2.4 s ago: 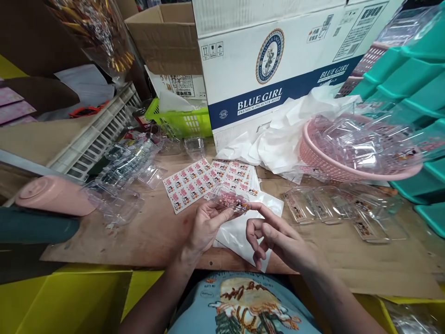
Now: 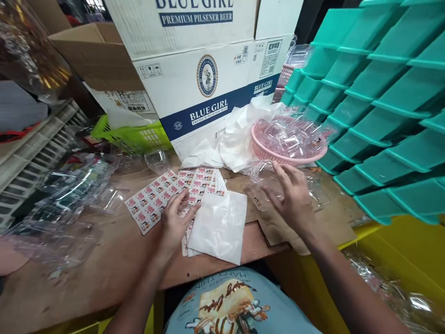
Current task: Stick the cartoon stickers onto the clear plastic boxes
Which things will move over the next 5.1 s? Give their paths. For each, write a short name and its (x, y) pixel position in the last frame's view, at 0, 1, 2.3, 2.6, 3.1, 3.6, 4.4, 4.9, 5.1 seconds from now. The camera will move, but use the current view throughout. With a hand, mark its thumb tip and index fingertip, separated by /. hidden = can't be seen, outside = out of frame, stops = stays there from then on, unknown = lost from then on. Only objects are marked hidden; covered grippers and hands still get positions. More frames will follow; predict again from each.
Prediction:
white sticker backing sheet: (218, 225) (213, 228) (204, 225) stops
clear plastic box: hidden hidden hidden hidden (82, 178) (174, 206) (174, 207) (187, 209) (187, 211)
nested stack of clear plastic boxes: (80, 190) (80, 190) (80, 190) (80, 190) (41, 206) (121, 196) stops
small cartoon sticker: (216, 192) (211, 189) (210, 193) (244, 160) (203, 179) (204, 159) (206, 161) (201, 210) (201, 211)
left hand: (200, 205)/(191, 191) (211, 197)/(209, 196) (189, 193)/(208, 192) (155, 198)/(148, 184) (106, 188)/(113, 186) (166, 204)/(176, 202) (174, 206)/(181, 202) (192, 215)/(193, 207) (193, 216)/(195, 209)
right hand: (263, 186)/(269, 164) (216, 193)/(213, 180) (219, 187)/(218, 188) (242, 182)/(239, 169) (202, 218)/(199, 188) (189, 222)/(200, 168) (204, 225)/(200, 174) (226, 239)/(201, 215) (222, 239)/(200, 215)

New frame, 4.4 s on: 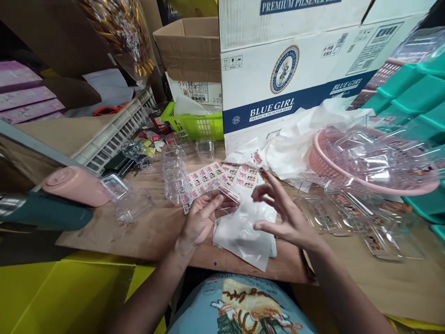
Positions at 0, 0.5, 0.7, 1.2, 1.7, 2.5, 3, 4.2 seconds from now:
clear plastic box: (224, 199) (236, 205) (235, 206) (233, 205) (234, 204) (236, 207) stops
small cartoon sticker: (259, 161) (241, 209) (240, 210) (238, 208) (238, 206) (242, 210) stops
left hand: (225, 198)/(230, 195) (241, 212)/(241, 204) (242, 214)/(244, 207) (241, 215)/(243, 204) (240, 215)/(243, 203) (224, 195)/(240, 200) (223, 195)/(238, 199) (229, 198)/(241, 200)
right hand: (255, 227)/(258, 174) (281, 252)/(250, 216) (276, 250)/(248, 215) (269, 241)/(246, 212) (264, 236)/(245, 212) (262, 233)/(243, 211) (258, 227)/(242, 213) (255, 216)/(251, 227)

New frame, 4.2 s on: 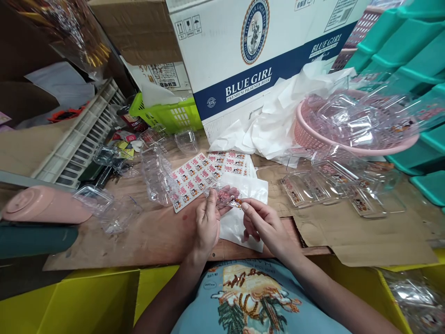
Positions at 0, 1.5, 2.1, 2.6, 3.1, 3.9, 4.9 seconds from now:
clear plastic box: (225, 197) (228, 201) (233, 199) (233, 198) (234, 199) (222, 198) (258, 195)
small cartoon sticker: (231, 199) (241, 202) (237, 201) (237, 198) (238, 199) (226, 197) hidden
left hand: (214, 190)/(229, 189) (215, 188)/(233, 189) (217, 188)/(236, 189) (217, 187)/(236, 189) (231, 195)/(236, 193) (222, 196)/(224, 192) (275, 208)/(263, 185)
right hand: (243, 203)/(241, 215) (256, 209)/(251, 211) (250, 202)/(247, 210) (249, 199)/(245, 208) (247, 198)/(245, 212) (263, 202)/(259, 191) (338, 179)/(359, 153)

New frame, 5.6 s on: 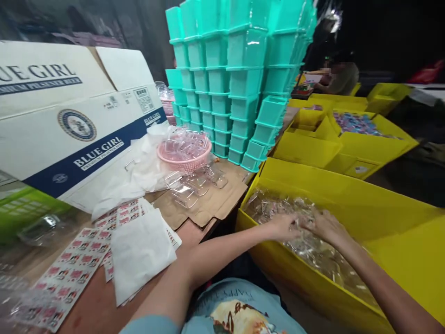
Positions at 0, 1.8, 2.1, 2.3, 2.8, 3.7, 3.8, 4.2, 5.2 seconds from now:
white sticker backing sheet: (141, 252) (141, 252) (141, 252) (141, 252) (141, 252) (141, 252) (141, 252) (141, 252) (136, 264)
bunch of stickered clear boxes: (197, 184) (318, 225) (286, 209) hidden hidden hidden hidden hidden hidden
right hand: (299, 214)/(305, 203) (301, 205)/(303, 193) unknown

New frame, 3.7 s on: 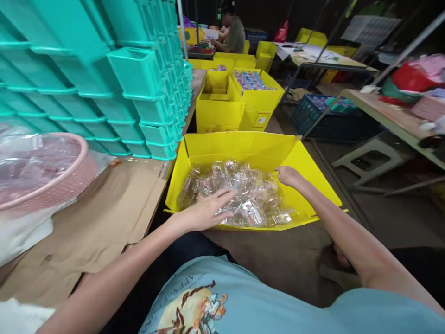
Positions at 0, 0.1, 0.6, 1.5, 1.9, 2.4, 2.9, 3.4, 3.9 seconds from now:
white sticker backing sheet: (21, 317) (21, 317) (21, 317) hidden hidden hidden hidden outside outside
left hand: (232, 213)/(238, 191) (204, 212)/(209, 195) outside outside unknown
right hand: (271, 175)/(270, 171) (256, 169)/(253, 165) (81, 276)/(67, 293) outside unknown

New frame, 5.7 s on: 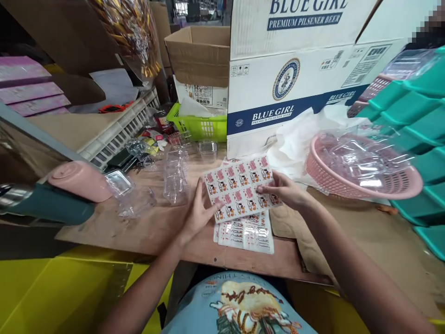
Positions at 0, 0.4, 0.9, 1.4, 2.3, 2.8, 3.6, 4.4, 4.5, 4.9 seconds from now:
full cartoon sticker sheet: (241, 188) (258, 212) (250, 226) (257, 228) (225, 229) stops
clear plastic box: hidden hidden hidden hidden hidden hidden (170, 200) (238, 210) (239, 208) (243, 203)
nested stack of clear plastic boxes: (176, 174) (176, 174) (176, 174) (176, 174) (176, 174) (176, 174) (183, 168) (190, 173) stops
small cartoon sticker: hidden hidden hidden (250, 192) (258, 198) (251, 199) (183, 149) (272, 155) (271, 159) (264, 186)
left hand: (221, 202)/(209, 180) (255, 205)/(254, 197) (244, 202)/(243, 199) (242, 207)/(243, 202) (263, 220)/(261, 188) (249, 204)/(252, 198) (182, 207)/(155, 189) (220, 200)/(232, 208) (222, 195)/(236, 200) (241, 205)/(243, 194)
right hand: (256, 191)/(252, 178) (260, 197)/(258, 192) (250, 199)/(247, 198) (256, 187)/(257, 193) (262, 199)/(259, 201) (257, 202)/(257, 195) (173, 189)/(181, 154) (257, 193)/(271, 164) (252, 205)/(270, 168) (286, 228)/(274, 191)

